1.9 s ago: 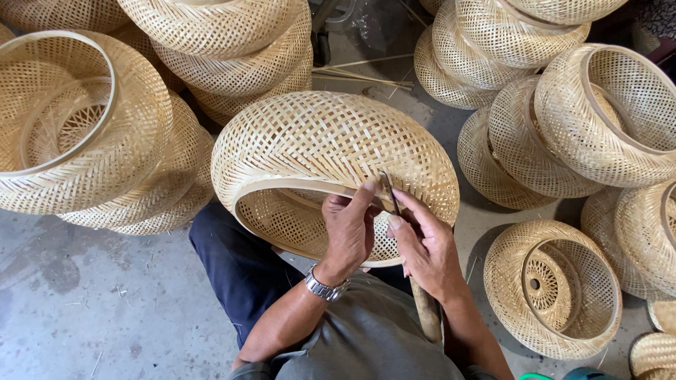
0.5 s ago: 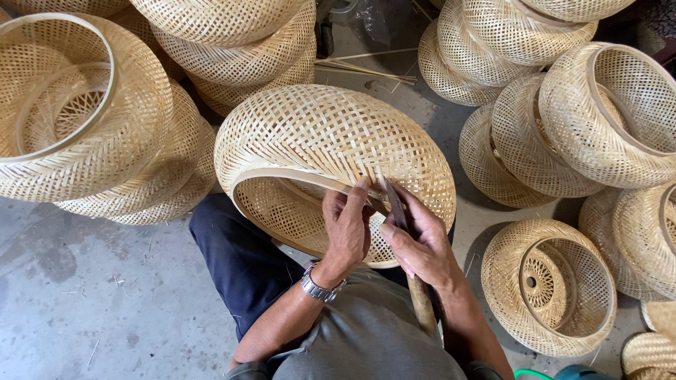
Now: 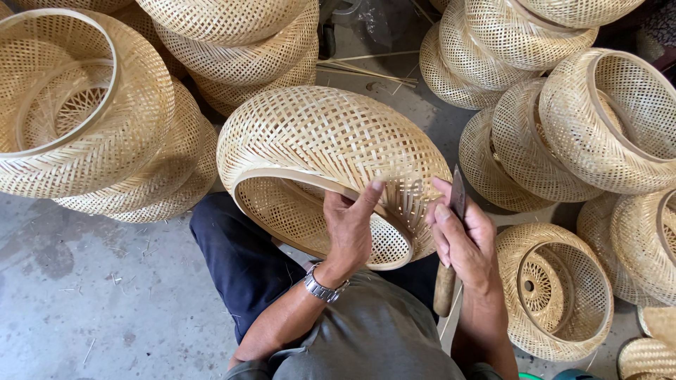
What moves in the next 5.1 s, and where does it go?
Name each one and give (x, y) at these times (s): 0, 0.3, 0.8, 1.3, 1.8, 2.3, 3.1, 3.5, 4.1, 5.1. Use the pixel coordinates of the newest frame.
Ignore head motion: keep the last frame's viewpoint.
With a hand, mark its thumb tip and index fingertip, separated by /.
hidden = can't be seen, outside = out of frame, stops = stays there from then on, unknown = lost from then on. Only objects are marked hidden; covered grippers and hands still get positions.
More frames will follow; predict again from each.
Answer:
round woven bamboo lampshade: (334, 175) (337, 176) (336, 174) (332, 169) (335, 154) (327, 142) (282, 100) (277, 103) (240, 129) (235, 134)
knife with wooden handle: (449, 243) (441, 247) (410, 244) (460, 242) (447, 245) (440, 232) (469, 169) (472, 140) (494, 122) (445, 155)
left hand: (372, 191)/(365, 173) (378, 185)/(367, 170) (374, 190)/(368, 181) (348, 158)/(352, 155) (313, 108)/(312, 111) (286, 82)/(287, 87) (199, 28)/(195, 14) (282, 107)/(259, 67) (335, 107)/(308, 76) (364, 120)/(336, 90)
right hand: (444, 214)/(438, 183) (424, 221)/(420, 188) (382, 216)/(372, 172) (456, 194)/(448, 189) (441, 224)/(438, 186) (424, 219)/(437, 169) (463, 161)/(450, 90) (465, 137)/(455, 57) (472, 75)/(456, 42) (389, 145)/(382, 153)

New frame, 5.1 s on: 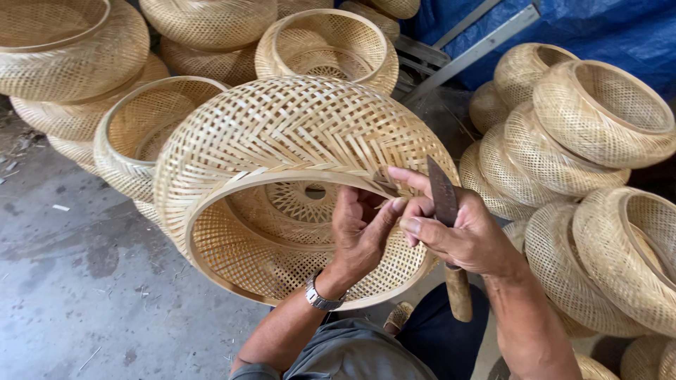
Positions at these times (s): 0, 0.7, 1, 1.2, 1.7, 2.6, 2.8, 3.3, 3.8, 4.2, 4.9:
round woven bamboo lampshade: (306, 190) (308, 194) (309, 194) (309, 193) (311, 192) (306, 190) (294, 191) (287, 190) (279, 190) stops
knife with wooden handle: (450, 241) (451, 237) (448, 240) (447, 239) (449, 242) (480, 244) (454, 258) (419, 259) (447, 260) (455, 242) (473, 259)
left hand: (396, 205)/(381, 180) (399, 203)/(385, 177) (399, 204)/(384, 179) (399, 205)/(383, 178) (400, 204)/(385, 181) (373, 191)/(361, 162) (351, 189)/(338, 163) (334, 197)/(320, 169) (329, 197)/(314, 165) (338, 198)/(322, 167) (359, 210)/(343, 181)
right hand: (410, 224)/(404, 229) (413, 220)/(400, 182) (409, 223)/(400, 172) (410, 226)/(396, 177) (408, 235)/(413, 243) (446, 226)/(442, 191) (421, 245)/(413, 200) (386, 247)/(376, 192) (432, 226)/(396, 193) (408, 228)/(414, 180) (402, 234)/(413, 213)

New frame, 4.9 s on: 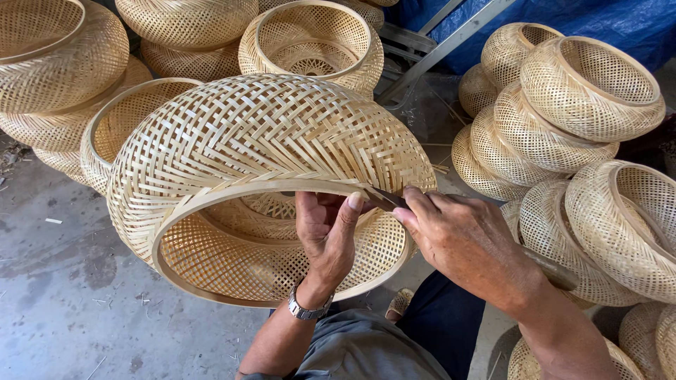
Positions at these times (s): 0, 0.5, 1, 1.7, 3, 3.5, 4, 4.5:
round woven bamboo lampshade: (271, 189) (271, 189) (267, 190) (269, 187) (273, 190) (276, 191) (280, 191) (287, 193)
knife with wooden handle: (475, 239) (474, 238) (458, 238) (456, 209) (477, 237) (427, 238) (438, 225) (447, 212)
left hand: (354, 199)/(335, 171) (356, 200)/(337, 175) (355, 195)/(336, 171) (350, 193)/(329, 165) (336, 173)/(318, 153) (331, 174)/(315, 160) (328, 187)/(326, 195) (331, 190)/(327, 178)
right hand: (400, 220)/(410, 197) (399, 214)/(419, 214) (395, 207)/(412, 208) (396, 184)/(405, 206) (412, 226)/(416, 232) (363, 249)/(351, 203) (361, 248)/(349, 193) (368, 242)/(350, 189)

